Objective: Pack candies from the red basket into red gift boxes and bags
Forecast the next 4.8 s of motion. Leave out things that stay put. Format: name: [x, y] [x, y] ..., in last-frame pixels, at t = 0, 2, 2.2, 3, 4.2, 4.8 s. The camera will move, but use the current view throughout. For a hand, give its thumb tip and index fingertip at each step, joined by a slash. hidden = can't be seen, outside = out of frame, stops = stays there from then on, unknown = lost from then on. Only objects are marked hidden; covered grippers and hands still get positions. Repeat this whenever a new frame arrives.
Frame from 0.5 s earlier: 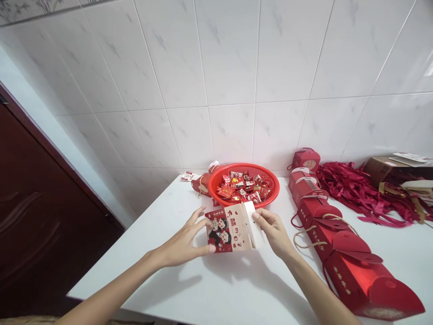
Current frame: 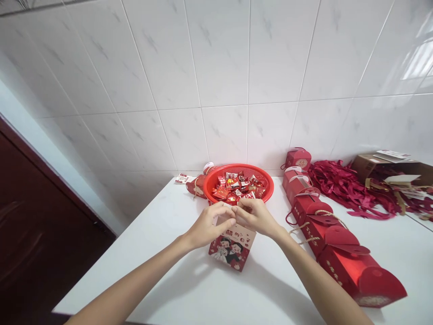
gift box printed with cartoon wedding couple: [232, 244] [238, 235] stops
left hand: [236, 221]/[236, 223] [248, 208]/[253, 205] [245, 209]/[250, 208] [241, 183]/[243, 175] [241, 178]/[242, 180] [239, 207]/[244, 195]
right hand: [232, 206]/[244, 217] [248, 190]/[247, 188] [247, 189]/[246, 188] [245, 178]/[245, 177] [247, 180]/[247, 177] [251, 180]/[250, 175]

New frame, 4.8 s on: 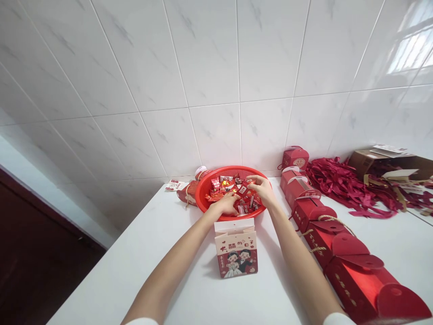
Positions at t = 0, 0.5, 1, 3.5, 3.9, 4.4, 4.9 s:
large red snack packet with yellow lettering: hidden hidden [255, 188] hidden [259, 178] stops
right hand: [248, 185]/[246, 180] [248, 184]/[247, 180] [253, 177]/[255, 176] unknown

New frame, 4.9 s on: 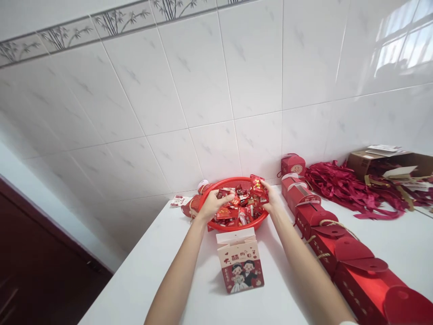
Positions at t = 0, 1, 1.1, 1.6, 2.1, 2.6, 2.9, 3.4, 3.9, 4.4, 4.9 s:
gift box printed with cartoon wedding couple: [240, 263] [240, 263] [240, 263] [240, 263] [240, 263] [240, 263] [240, 263] [240, 263] [245, 270] [246, 271] [247, 274]
large red snack packet with yellow lettering: [258, 187] [263, 191] [263, 193] [265, 199] [280, 232] [285, 241] [284, 238] [251, 228] [239, 243] [242, 245] [243, 246]
small red wrapped candy: [230, 198] [235, 228] [235, 228] [223, 233] [227, 246] [232, 242] hidden hidden hidden hidden hidden
left hand: [236, 194]/[232, 197] [230, 236]/[249, 227] [230, 236]/[248, 224] [222, 228]/[240, 220] [227, 250]/[228, 240] [231, 246]/[236, 237] [229, 243]/[232, 240] [235, 253]/[236, 235] [235, 256]/[235, 235] [235, 256]/[235, 233] [235, 262]/[233, 229]
right hand: [256, 179]/[258, 182] [261, 180]/[262, 182] [263, 181]/[263, 182] [262, 186]/[264, 186] [278, 226]/[283, 224] [284, 234]/[285, 232] [283, 231]/[284, 230] [252, 228]/[255, 225] [235, 240]/[231, 230] [241, 241]/[235, 244] [248, 234]/[243, 240]

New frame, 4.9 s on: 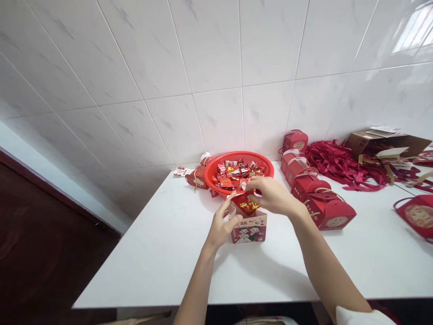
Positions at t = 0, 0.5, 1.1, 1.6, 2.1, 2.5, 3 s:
large red snack packet with yellow lettering: [247, 204] [247, 217] hidden hidden hidden hidden hidden
left hand: [240, 215]/[237, 192] [242, 217]/[238, 192] [243, 215]/[242, 195] [240, 209]/[236, 196] [241, 217]/[240, 208] stops
right hand: [254, 194]/[249, 198] [245, 184]/[231, 182] [237, 200]/[233, 203] [260, 216]/[256, 199] [259, 208]/[254, 204] [257, 209]/[253, 204] [256, 208]/[255, 214]

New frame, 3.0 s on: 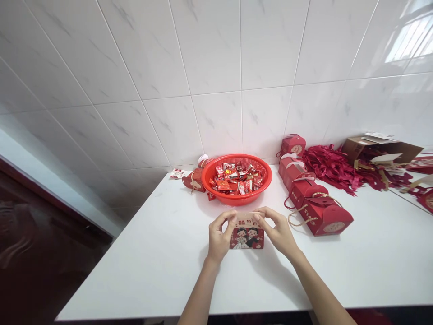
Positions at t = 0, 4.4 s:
gift box printed with cartoon wedding couple: [246, 232] [323, 172]
right hand: [254, 214]/[253, 219] [255, 257]/[247, 260]

